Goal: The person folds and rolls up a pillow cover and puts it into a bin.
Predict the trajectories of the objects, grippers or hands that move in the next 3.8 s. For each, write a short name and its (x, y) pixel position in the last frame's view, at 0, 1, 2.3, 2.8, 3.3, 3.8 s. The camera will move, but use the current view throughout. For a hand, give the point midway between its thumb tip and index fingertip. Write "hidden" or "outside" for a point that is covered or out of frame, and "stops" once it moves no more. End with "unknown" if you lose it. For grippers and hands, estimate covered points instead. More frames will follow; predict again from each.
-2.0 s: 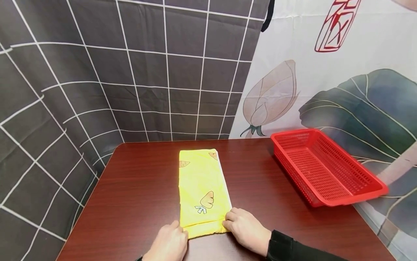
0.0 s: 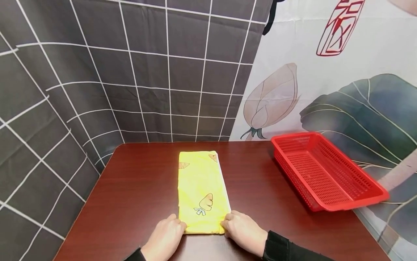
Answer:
right hand: (230, 234) (231, 233) (229, 229) (229, 224) (229, 223) (229, 220)

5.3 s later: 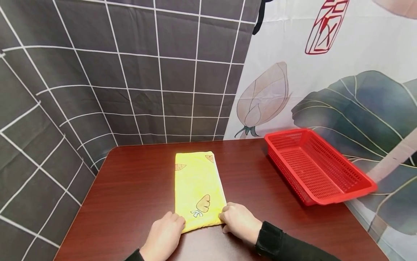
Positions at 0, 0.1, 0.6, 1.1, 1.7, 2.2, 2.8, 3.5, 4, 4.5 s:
left hand: (186, 231) (189, 235) (188, 238) (187, 229) (187, 222) (184, 221) stops
right hand: (229, 230) (230, 229) (230, 227) (230, 227) (229, 226) (228, 225) (227, 224) (227, 213) stops

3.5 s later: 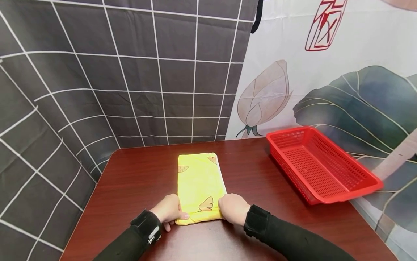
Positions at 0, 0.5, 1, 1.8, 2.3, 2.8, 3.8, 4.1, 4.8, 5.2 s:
left hand: (185, 220) (185, 220) (185, 220) (185, 220) (185, 220) (189, 223) (185, 221) (186, 218) (186, 210) (184, 208)

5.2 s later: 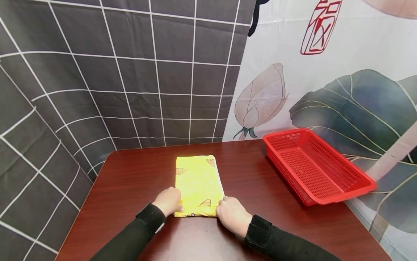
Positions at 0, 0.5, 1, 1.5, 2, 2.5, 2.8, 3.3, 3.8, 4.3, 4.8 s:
left hand: (181, 210) (182, 209) (182, 207) (182, 208) (181, 209) (187, 218) (182, 219) (183, 214) stops
right hand: (224, 213) (227, 211) (226, 206) (226, 209) (226, 215) (226, 212) (227, 211) (225, 209) (225, 207) (226, 202) (226, 196)

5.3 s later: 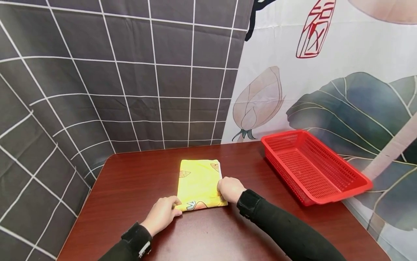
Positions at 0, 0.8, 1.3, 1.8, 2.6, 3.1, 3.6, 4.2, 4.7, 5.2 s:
left hand: (183, 211) (181, 203) (185, 203) (186, 210) (185, 211) (184, 209) (184, 207) (184, 197) (185, 191) (185, 189)
right hand: (226, 198) (227, 195) (225, 196) (226, 197) (224, 206) (222, 199) stops

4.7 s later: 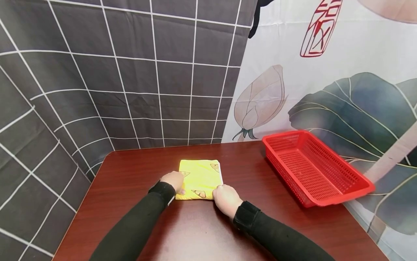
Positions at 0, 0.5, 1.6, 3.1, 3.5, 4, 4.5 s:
left hand: (185, 190) (184, 188) (184, 189) (186, 198) (186, 198) (186, 196) (185, 194)

